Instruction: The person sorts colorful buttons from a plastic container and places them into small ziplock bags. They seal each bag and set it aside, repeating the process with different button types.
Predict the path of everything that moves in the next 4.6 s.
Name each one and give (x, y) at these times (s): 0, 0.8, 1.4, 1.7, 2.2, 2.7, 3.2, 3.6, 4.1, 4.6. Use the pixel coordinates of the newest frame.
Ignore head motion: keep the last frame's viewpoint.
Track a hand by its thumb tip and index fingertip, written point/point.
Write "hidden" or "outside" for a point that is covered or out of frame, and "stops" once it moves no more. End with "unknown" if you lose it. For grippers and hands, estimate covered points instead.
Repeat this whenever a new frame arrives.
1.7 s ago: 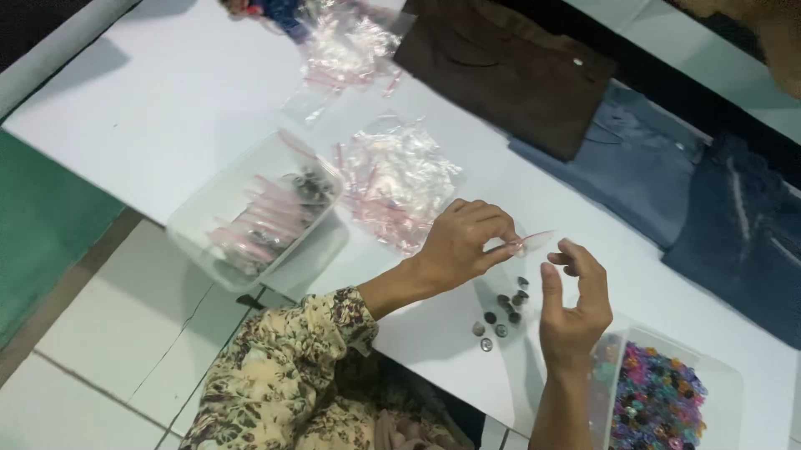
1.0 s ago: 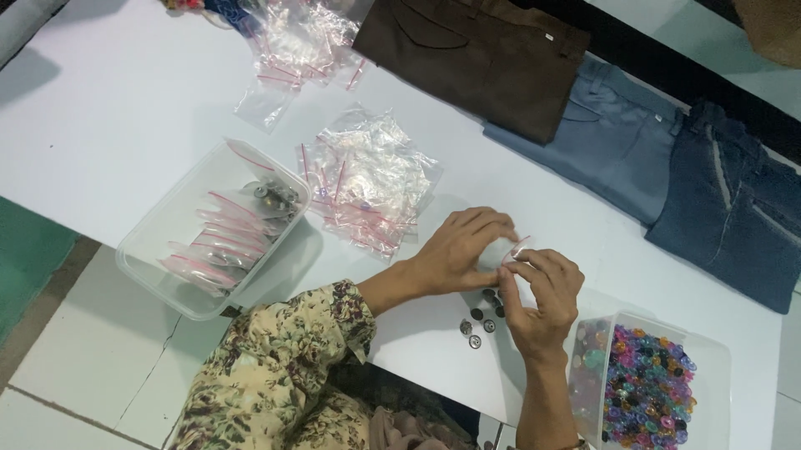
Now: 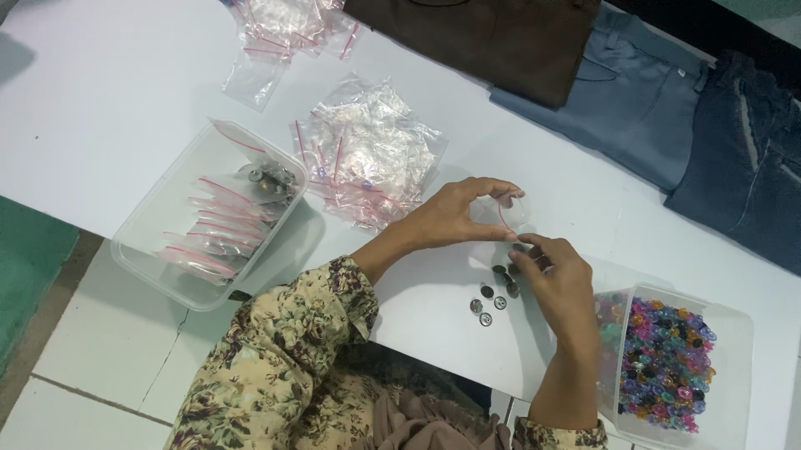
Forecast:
small clear ziplock bag: (507, 217) (508, 223) (509, 232) (508, 229) (506, 230) (516, 240) (517, 250) (515, 246) (515, 249) (515, 252)
dark metal button: (498, 270) (498, 270) (498, 270) (498, 270) (495, 268) (542, 254) hidden hidden hidden hidden
dark metal button: (512, 289) (512, 289) (512, 289) (512, 289) (512, 289) (512, 289) (512, 289) (517, 281) (523, 271) hidden
left hand: (513, 241)/(518, 191) (515, 249)/(521, 197) (517, 258)/(525, 209) (514, 252)/(523, 202) (516, 252)/(523, 203) (518, 263)/(528, 215) (518, 272)/(531, 225) (516, 271)/(529, 222) (516, 274)/(528, 226) (515, 277)/(529, 228)
right hand: (512, 252)/(521, 238) (530, 244)/(529, 234) (545, 236)/(550, 224) (520, 252)/(525, 247) (493, 267)/(496, 265) (544, 258)/(544, 247) (552, 256)/(556, 242) (506, 279)/(510, 269) (522, 274)/(524, 268) (540, 261)/(550, 247)

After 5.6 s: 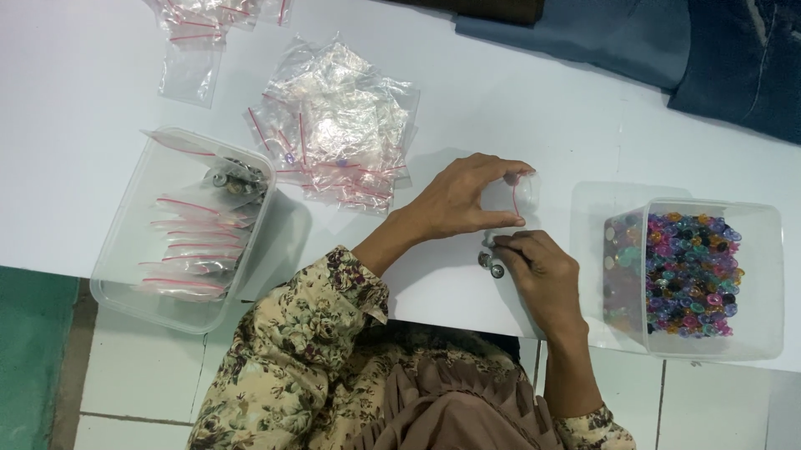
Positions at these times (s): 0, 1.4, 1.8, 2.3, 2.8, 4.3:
small clear ziplock bag: (518, 198) (520, 202) (519, 203) (521, 208) (518, 201) (554, 195)
silver metal button: (484, 260) (482, 263) (502, 264) (536, 203) hidden hidden
left hand: (522, 224)/(529, 170) (523, 229)/(529, 174) (523, 230)/(530, 174) (523, 233)/(532, 179) (523, 203)/(542, 175) (528, 225)/(531, 209)
right hand: (498, 246)/(495, 245) (489, 270)/(484, 259) (505, 266)/(500, 258) (542, 205)/(547, 189) (545, 206)/(551, 184) (541, 208)/(542, 210)

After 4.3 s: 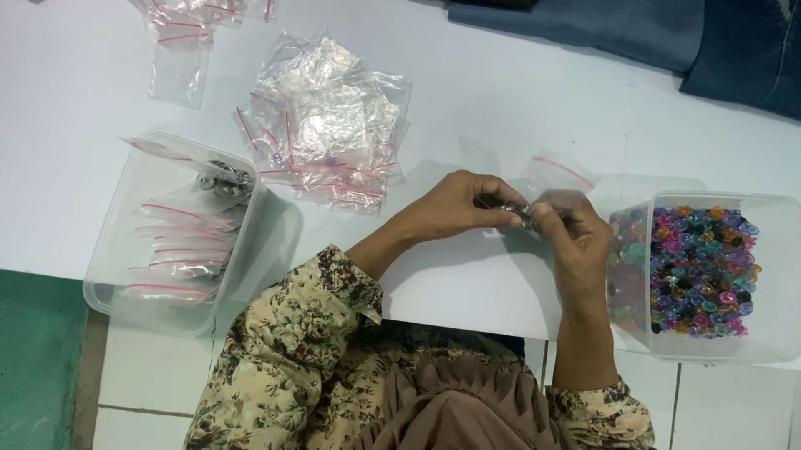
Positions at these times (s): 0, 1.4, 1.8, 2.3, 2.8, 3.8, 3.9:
small clear ziplock bag: (548, 191) (526, 175) (529, 181) (524, 182) (534, 182) (552, 177) (553, 181)
left hand: (520, 223)/(525, 206) (524, 202)/(516, 204) (524, 194)/(527, 193) (522, 195)/(522, 195) (522, 192)/(526, 195) (523, 216)/(521, 203) (522, 218)/(520, 205)
right hand: (535, 205)/(537, 206) (525, 217)/(541, 198) (524, 219)/(540, 207) (521, 218)/(532, 211) (520, 215)/(530, 211) (542, 210)/(545, 213) (542, 209)/(547, 202)

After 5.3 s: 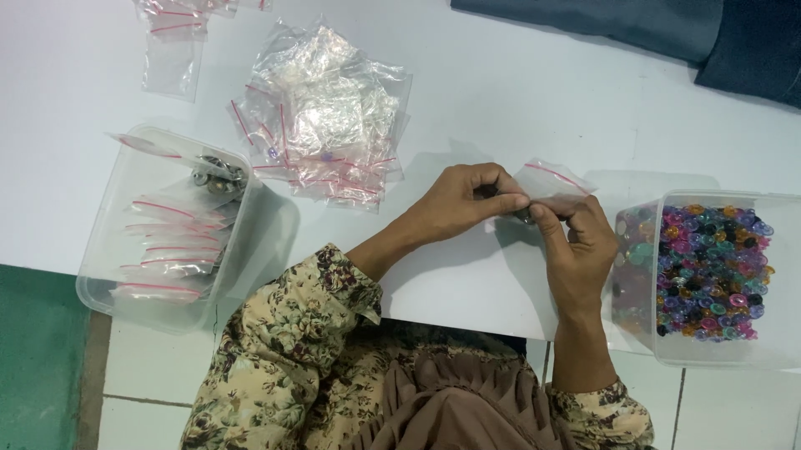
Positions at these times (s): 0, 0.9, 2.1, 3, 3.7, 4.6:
small clear ziplock bag: (541, 194) (540, 196) (534, 209) (540, 197) (541, 205) (531, 218)
left hand: (525, 202)/(525, 201) (525, 217)/(523, 211) (528, 230)/(530, 213) (523, 194)/(524, 189) (529, 212)/(529, 200) (528, 216)/(526, 215)
right hand: (535, 201)/(537, 204) (537, 206)/(539, 218) (541, 210)/(546, 208) (544, 199)/(544, 229) (555, 202)/(547, 206) (549, 208)/(534, 220)

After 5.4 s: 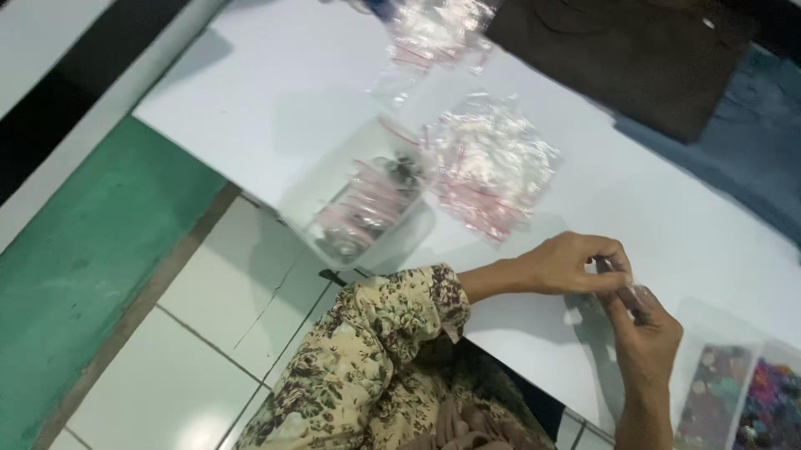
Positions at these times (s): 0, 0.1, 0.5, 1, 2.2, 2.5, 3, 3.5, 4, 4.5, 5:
small clear ziplock bag: (619, 285) (610, 275) (531, 247) (459, 148) (371, 150) (370, 158) (371, 159) (380, 157) stops
left hand: (622, 282)/(625, 277) (609, 272)/(621, 252) (387, 204)/(392, 188) (384, 140)/(391, 133) (346, 148)/(356, 136) (355, 156)/(362, 163) (361, 153)/(370, 159) (383, 135)/(387, 128) (515, 314)/(544, 280) (703, 393)/(721, 421) (699, 416)/(701, 421)
right hand: (606, 293)/(606, 294) (597, 285)/(599, 290) (534, 254)/(533, 253) (469, 138)/(470, 135) (364, 135)/(368, 137) (375, 144)/(380, 147) (380, 152)/(388, 153) (471, 209)/(463, 188) outside/(680, 420) outside outside/(727, 444)

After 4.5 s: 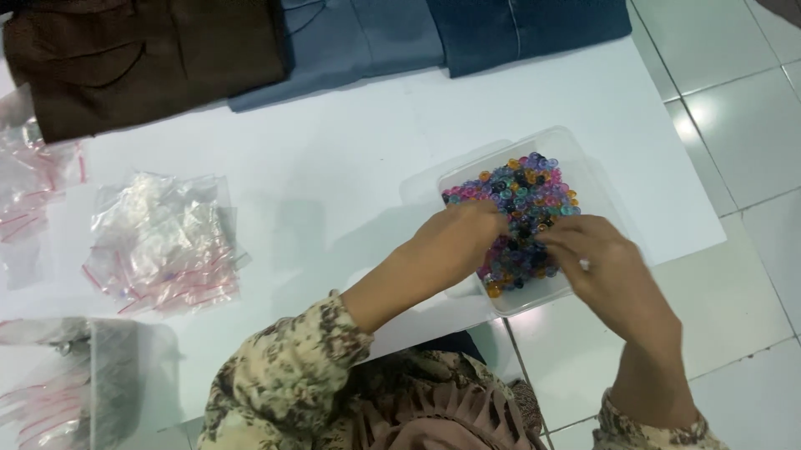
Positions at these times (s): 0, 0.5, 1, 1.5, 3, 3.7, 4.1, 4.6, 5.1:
dark metal button: hidden hidden hidden hidden (485, 231) (356, 270) (339, 252) stops
silver metal button: hidden hidden hidden hidden (505, 238) (391, 267) (347, 250) stops
left hand: (462, 241)/(490, 246) (487, 251)/(491, 253) (489, 265)/(495, 265) (482, 240)/(491, 228) (484, 246)/(491, 224) (374, 278)/(371, 258) (352, 258)/(345, 242) (349, 264)/(346, 240) (457, 237)/(467, 250)
right hand: (552, 253)/(536, 237) (546, 254)/(525, 246) (546, 250)/(536, 241) (512, 257)/(515, 248) (513, 240)/(508, 232) (398, 272)/(389, 261) (351, 243)/(351, 244) (357, 258)/(353, 240) (524, 240)/(512, 228)

